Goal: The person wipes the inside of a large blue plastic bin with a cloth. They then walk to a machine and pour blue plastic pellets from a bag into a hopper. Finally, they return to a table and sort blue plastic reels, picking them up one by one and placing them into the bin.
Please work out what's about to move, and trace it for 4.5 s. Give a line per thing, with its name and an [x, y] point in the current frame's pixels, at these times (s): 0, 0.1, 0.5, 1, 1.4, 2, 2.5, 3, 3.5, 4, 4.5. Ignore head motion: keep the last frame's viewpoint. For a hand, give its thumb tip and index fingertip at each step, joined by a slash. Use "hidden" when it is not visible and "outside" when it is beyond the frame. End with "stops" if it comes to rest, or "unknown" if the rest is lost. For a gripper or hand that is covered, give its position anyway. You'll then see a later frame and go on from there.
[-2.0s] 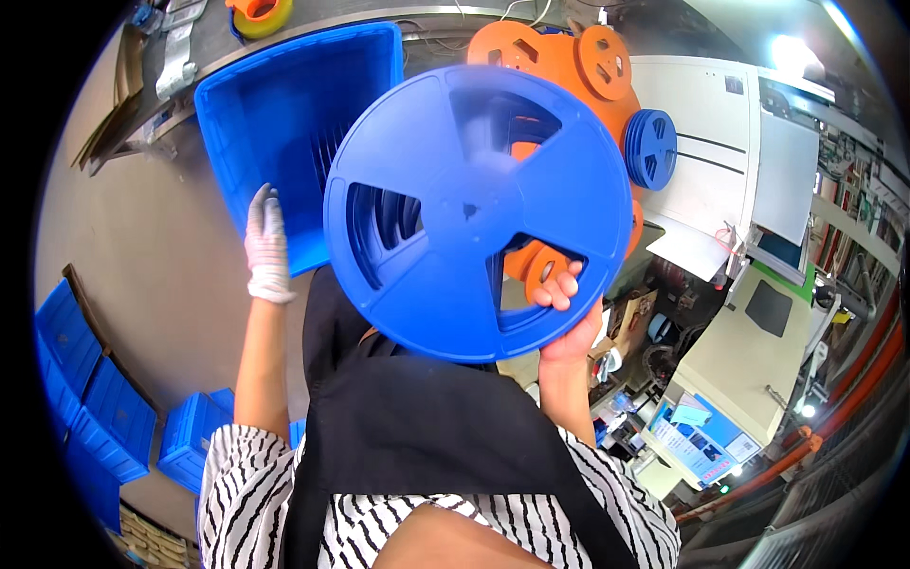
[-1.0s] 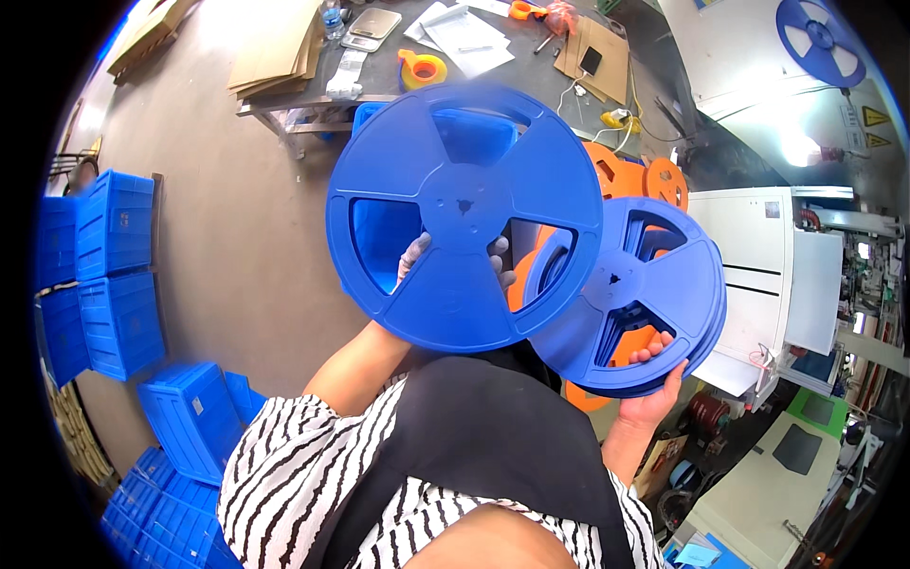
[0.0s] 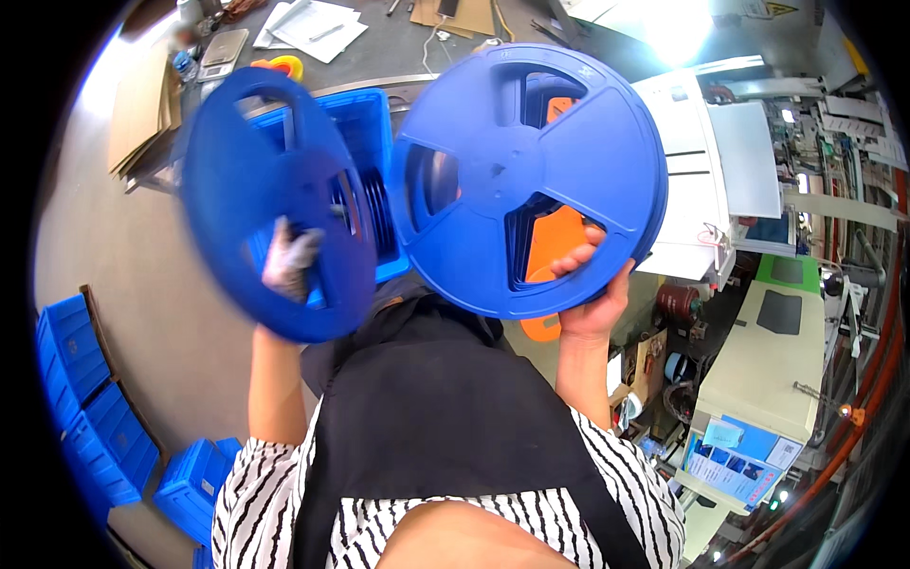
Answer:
stack of blue plastic reels: [505, 174] [498, 170] [511, 182] [524, 270] [555, 204] [537, 188] [521, 162] [473, 119] [555, 205] [578, 176] [542, 173]
bunch of blue plastic reels: [289, 203] [355, 198] [343, 191] [307, 196] [254, 195] [229, 197] [291, 177] [344, 182] [294, 184] [257, 196] [287, 203]
left hand: [318, 234]/[330, 208] [372, 229]/[381, 205] [357, 224]/[399, 197] [284, 243]/[350, 205] [233, 251]/[280, 207] [216, 255]/[253, 201] [313, 213]/[335, 189] [396, 236]/[425, 206] [281, 237]/[340, 189] [248, 243]/[291, 195] [284, 256]/[323, 215]
right hand: [634, 264]/[588, 231] [590, 260]/[541, 221] [558, 250]/[533, 235] [585, 260]/[561, 264] [648, 288]/[626, 266] [665, 277]/[639, 254] [667, 279]/[608, 226] [465, 292]/[471, 247] [648, 271]/[624, 256] [668, 284]/[642, 268] [657, 270]/[625, 254]

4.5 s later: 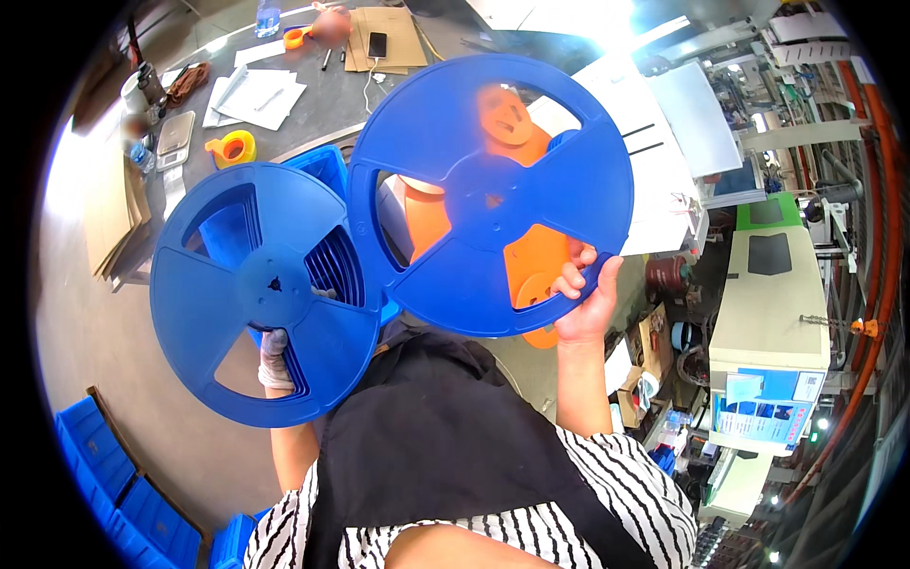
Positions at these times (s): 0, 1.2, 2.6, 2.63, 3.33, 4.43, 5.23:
stack of blue plastic reels: [493, 199] [284, 276] [311, 298] [311, 296] hidden hidden hidden
bunch of blue plastic reels: [272, 286] [283, 284] [298, 305] [298, 303] [290, 322] hidden hidden
stack of blue plastic reels: [555, 167] [555, 167] [555, 167] [555, 167] [495, 107] [374, 216] [376, 208]
left hand: [282, 335]/[306, 288] [279, 374]/[290, 356] [282, 302]/[285, 311] [282, 299]/[283, 312] [273, 324]/[262, 329] [435, 236]/[411, 180] [261, 280]/[245, 267]
right hand: [622, 259]/[589, 253] [275, 429]/[239, 365] [440, 243]/[434, 234] [455, 227]/[450, 219] [468, 125]/[486, 116] [499, 223]/[486, 232] [499, 214]/[483, 217]

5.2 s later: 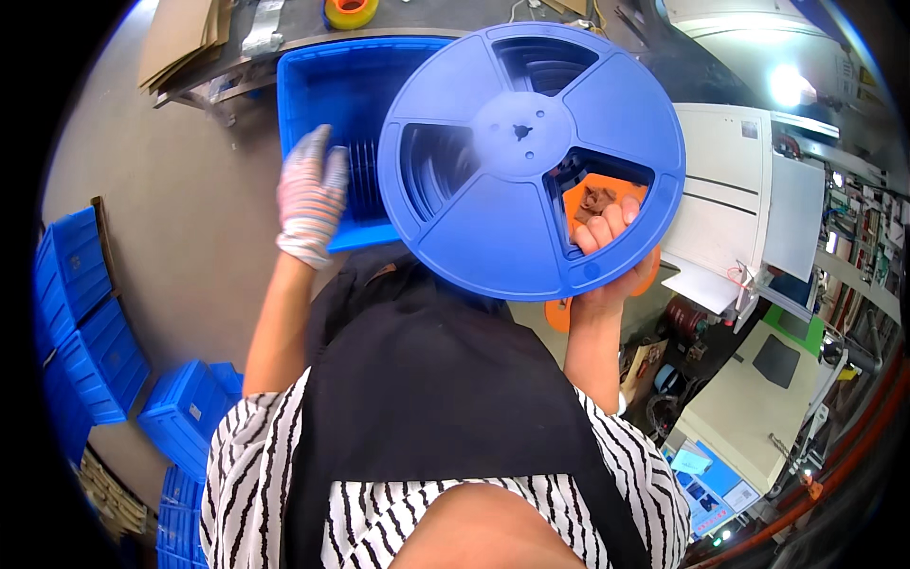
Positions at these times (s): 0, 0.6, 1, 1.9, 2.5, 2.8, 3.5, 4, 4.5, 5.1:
stack of blue plastic reels: [523, 142] [485, 171] [506, 202] [637, 241] [529, 463] [474, 459] [393, 303] [403, 292] [437, 329] [480, 456]
bunch of blue plastic reels: hidden [301, 149] [289, 159] [263, 133] [299, 216] [289, 229] [345, 170] [345, 172] [352, 186] [352, 186]
left hand: [339, 152]/[326, 129] [305, 196]/[364, 150] [271, 201]/[349, 150] [234, 183]/[312, 131] [279, 242]/[329, 231] [292, 224]/[316, 228] [336, 169]/[339, 181] [326, 167]/[328, 181] [433, 381]/[466, 344] [357, 296]/[364, 268]
right hand: [652, 231]/[632, 222] [612, 223]/[572, 193] [669, 250]/[632, 224] [709, 364]/[696, 342] [578, 504]/[569, 486] [525, 495]/[509, 474] [444, 372]/[422, 355] [457, 373]/[433, 353] [501, 424]/[478, 405] [528, 509]/[511, 493]

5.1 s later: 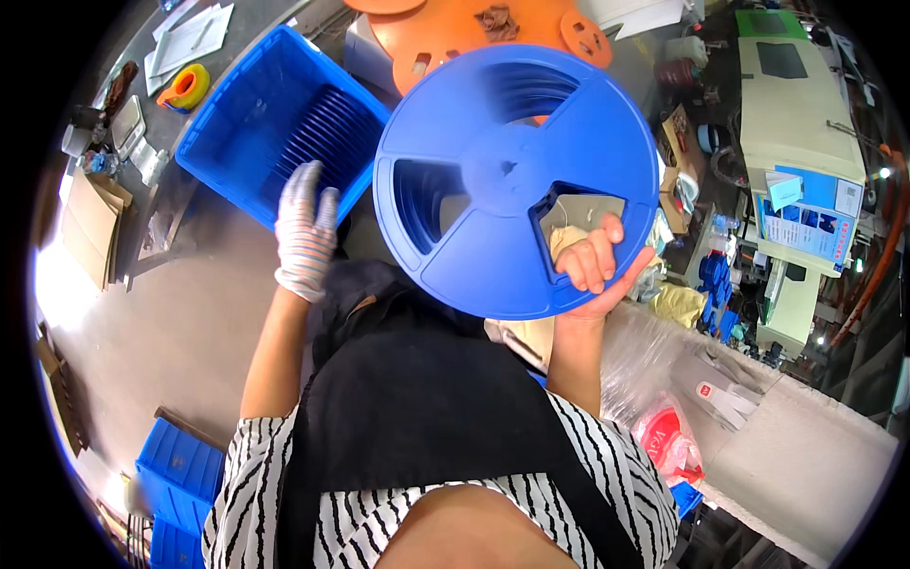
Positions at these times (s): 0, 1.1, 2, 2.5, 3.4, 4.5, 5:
stack of blue plastic reels: [510, 171] [504, 167] [414, 68] [382, 69] [549, 110] [413, 172] [383, 197]
bunch of blue plastic reels: hidden [232, 165] [210, 156] [208, 153] [167, 169] [274, 205] [297, 191]
left hand: [332, 192]/[318, 164] [206, 202]/[277, 155] [239, 180]/[259, 152] [213, 203]/[281, 145] [149, 238]/[199, 156] [285, 197]/[286, 200] [318, 219]/[306, 208]
right hand: [656, 252]/[620, 241] [629, 248]/[608, 201] [525, 195]/[478, 106] [403, 193]/[408, 139] [682, 232]/[669, 190] [480, 164]/[457, 167] [443, 177]/[420, 191]

